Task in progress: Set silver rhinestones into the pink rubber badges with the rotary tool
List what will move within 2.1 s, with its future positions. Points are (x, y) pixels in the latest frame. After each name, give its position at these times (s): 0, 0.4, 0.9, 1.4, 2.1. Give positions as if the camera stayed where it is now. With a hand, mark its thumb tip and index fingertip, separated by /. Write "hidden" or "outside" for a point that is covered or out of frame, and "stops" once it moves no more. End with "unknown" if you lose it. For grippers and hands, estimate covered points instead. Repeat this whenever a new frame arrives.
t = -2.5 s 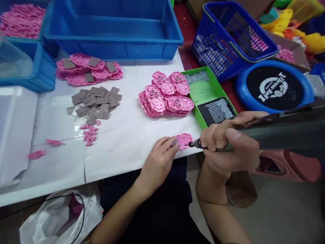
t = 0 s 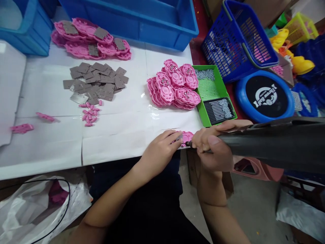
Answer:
gray electric rotary tool: (256, 142) (291, 143) (314, 63) (302, 60) hidden
left hand: (180, 144)/(184, 143) (177, 144)/(184, 142) (177, 148)/(184, 144) (171, 146)/(184, 144) (174, 145)/(184, 143)
right hand: (209, 132)/(218, 128) (242, 135)/(260, 125) (267, 65)/(274, 72) (264, 56)/(263, 68) unknown

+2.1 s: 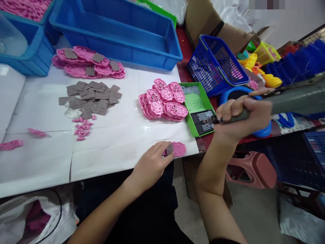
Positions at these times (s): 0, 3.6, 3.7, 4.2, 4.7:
gray electric rotary tool: hidden (228, 118) (270, 118) (284, 86) (275, 90)
left hand: (165, 156)/(174, 154) (170, 155)/(175, 154) (172, 155)/(177, 152) (174, 158)/(177, 146) (171, 153)/(170, 151)

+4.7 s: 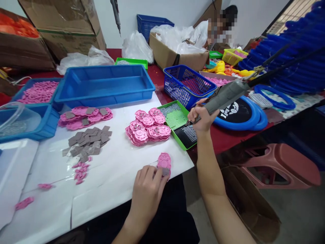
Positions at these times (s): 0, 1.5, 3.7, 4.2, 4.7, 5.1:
gray electric rotary tool: (223, 98) (205, 148) (184, 150) (182, 151) (235, 102) (224, 96)
pink badge with gray plate: (164, 165) (158, 162) (154, 164) (155, 164) (154, 163) (159, 163)
left hand: (164, 174)/(163, 172) (163, 169)/(164, 170) (161, 170)/(161, 172) (161, 170)/(162, 172) (160, 171)/(163, 169) (167, 176)/(168, 165)
right hand: (196, 105)/(199, 104) (171, 157)/(176, 150) (157, 153)/(161, 148) (153, 156)/(159, 153) (212, 108)/(217, 104) (200, 102)/(204, 102)

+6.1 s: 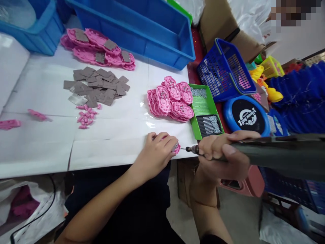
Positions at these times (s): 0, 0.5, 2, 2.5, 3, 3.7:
gray electric rotary tool: (269, 153) (248, 152) (243, 143) (249, 143) (293, 153) (258, 151)
pink badge with gray plate: (172, 146) (173, 147) (173, 148) (174, 156) stops
left hand: (175, 151)/(178, 144) (174, 150)/(178, 140) (176, 157)/(173, 143) (175, 155)/(173, 149) (176, 151)/(173, 146) (178, 151)/(181, 146)
right hand: (223, 147)/(236, 140) (209, 143)/(218, 137) (200, 134)/(207, 136) (208, 137)/(216, 133) (251, 143)/(262, 137) (218, 140)/(223, 140)

